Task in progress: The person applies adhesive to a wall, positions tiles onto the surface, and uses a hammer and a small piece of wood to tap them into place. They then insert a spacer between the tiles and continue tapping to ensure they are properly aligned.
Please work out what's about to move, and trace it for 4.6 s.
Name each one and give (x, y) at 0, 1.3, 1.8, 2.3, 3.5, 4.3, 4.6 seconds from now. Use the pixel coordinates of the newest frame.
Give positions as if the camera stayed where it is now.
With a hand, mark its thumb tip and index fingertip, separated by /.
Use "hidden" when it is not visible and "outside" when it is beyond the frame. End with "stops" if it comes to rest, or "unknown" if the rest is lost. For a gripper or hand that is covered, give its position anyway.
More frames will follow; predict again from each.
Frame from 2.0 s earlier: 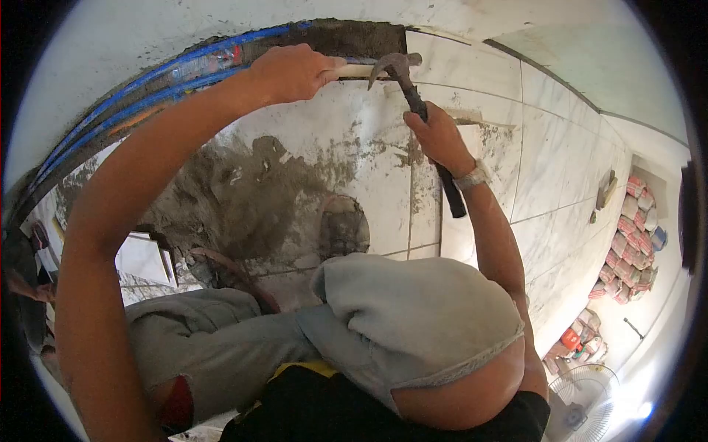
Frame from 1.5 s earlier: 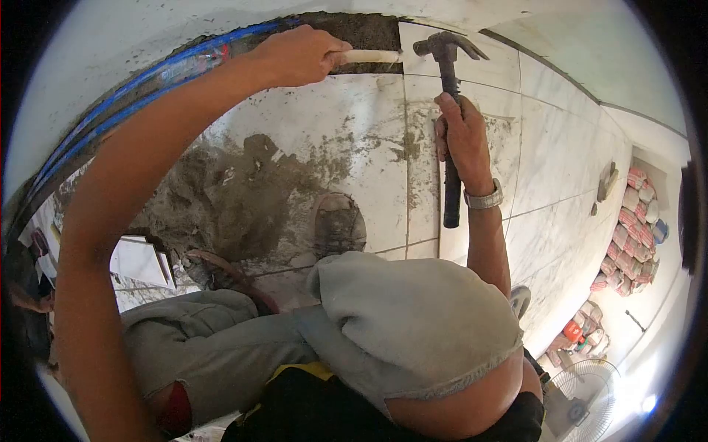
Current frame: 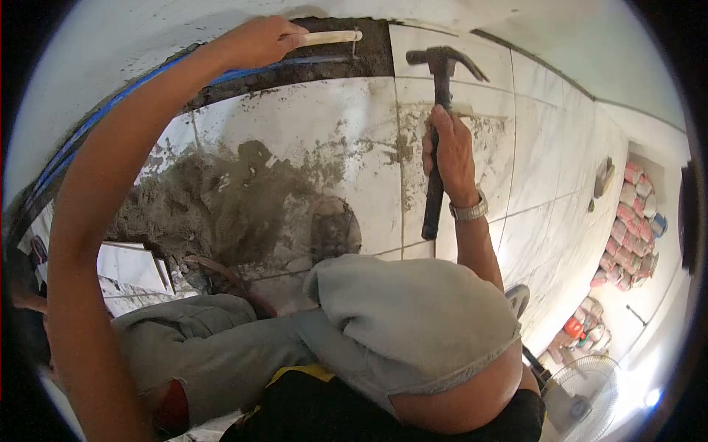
claw hammer with black handle: (440, 122) (440, 108) (438, 89) (412, 108) (420, 83) (419, 115) (411, 124)
small cream-colored stick: (313, 39) (324, 60) (323, 63) (319, 67) (303, 69) (313, 57) (321, 57)
left hand: (303, 46)/(306, 43) (315, 61)/(320, 52) (307, 65)/(316, 58) (307, 66)/(315, 55) (288, 76)/(293, 64) (296, 67)/(304, 58) (305, 61)/(312, 52)
right hand: (436, 106)/(428, 128) (437, 90)/(428, 114) (421, 74)/(421, 97) (404, 94)/(410, 115) (401, 59)/(408, 89) (416, 105)/(406, 126) (408, 109)/(401, 131)

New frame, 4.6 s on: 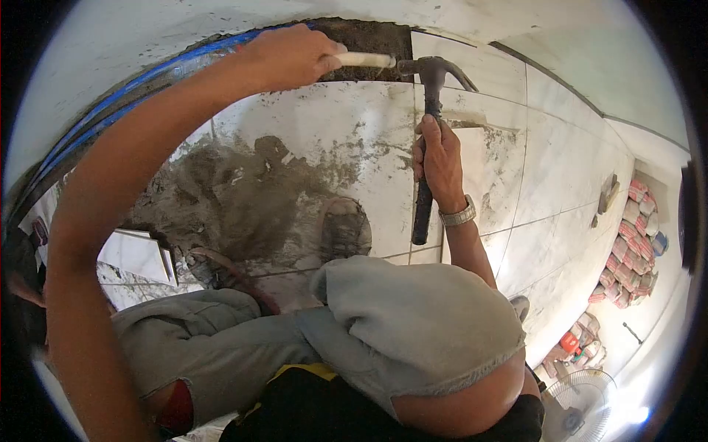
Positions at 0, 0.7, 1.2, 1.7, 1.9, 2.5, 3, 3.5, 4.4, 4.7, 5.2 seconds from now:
claw hammer with black handle: (430, 130) (436, 111) (452, 103) (434, 92) (422, 110) (463, 109) (473, 119) (475, 113) (481, 119) (467, 109) (466, 122)
small cream-colored stick: (347, 59) (342, 64) (326, 64) (321, 68) (322, 69) (343, 67) (379, 66) (389, 66) (372, 65) (372, 65) (377, 77)
left hand: (332, 61)/(338, 52) (333, 69)/(336, 59) (309, 64)/(315, 54) (307, 71)/(313, 61) (308, 70)/(316, 60) (318, 70)/(324, 63) (375, 67)/(375, 62) (382, 65)/(382, 60) (367, 66)/(368, 59) (368, 66)/(370, 62) (357, 80)/(361, 69)
right hand: (429, 116)/(421, 137) (430, 83)/(431, 98) (444, 80)/(438, 108) (410, 76)/(418, 104) (402, 91)/(412, 115) (456, 93)/(450, 117) (474, 101)/(456, 119) (458, 97)/(457, 121) (484, 100)/(469, 120) (461, 80)/(458, 103) (458, 111)/(454, 133)

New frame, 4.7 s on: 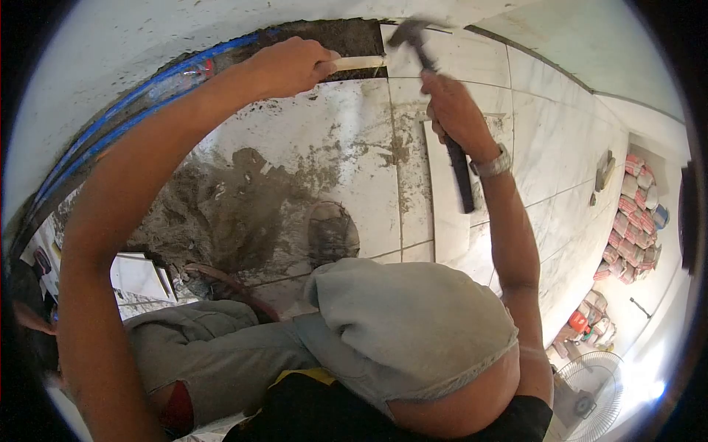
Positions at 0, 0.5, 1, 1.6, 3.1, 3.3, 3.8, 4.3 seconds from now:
claw hammer with black handle: (440, 99) (439, 112) (457, 80) (452, 85) (377, 188) stops
small cream-colored stick: (341, 64) (347, 76) (338, 64) (340, 64) (215, 213) stops
left hand: (332, 67)/(336, 62) (323, 83)/(327, 70) (326, 66)/(329, 59) (330, 67)/(333, 59) (334, 84)/(351, 77) (271, 97)/(284, 88) (233, 115)/(239, 97) (219, 115)/(220, 109)
right hand: (430, 70)/(431, 94) (430, 103)/(429, 127) (451, 61)/(441, 86) (443, 63)/(440, 91) (371, 204)/(387, 196) (371, 204)/(388, 195) (377, 204)/(389, 195) (372, 196)/(385, 188)

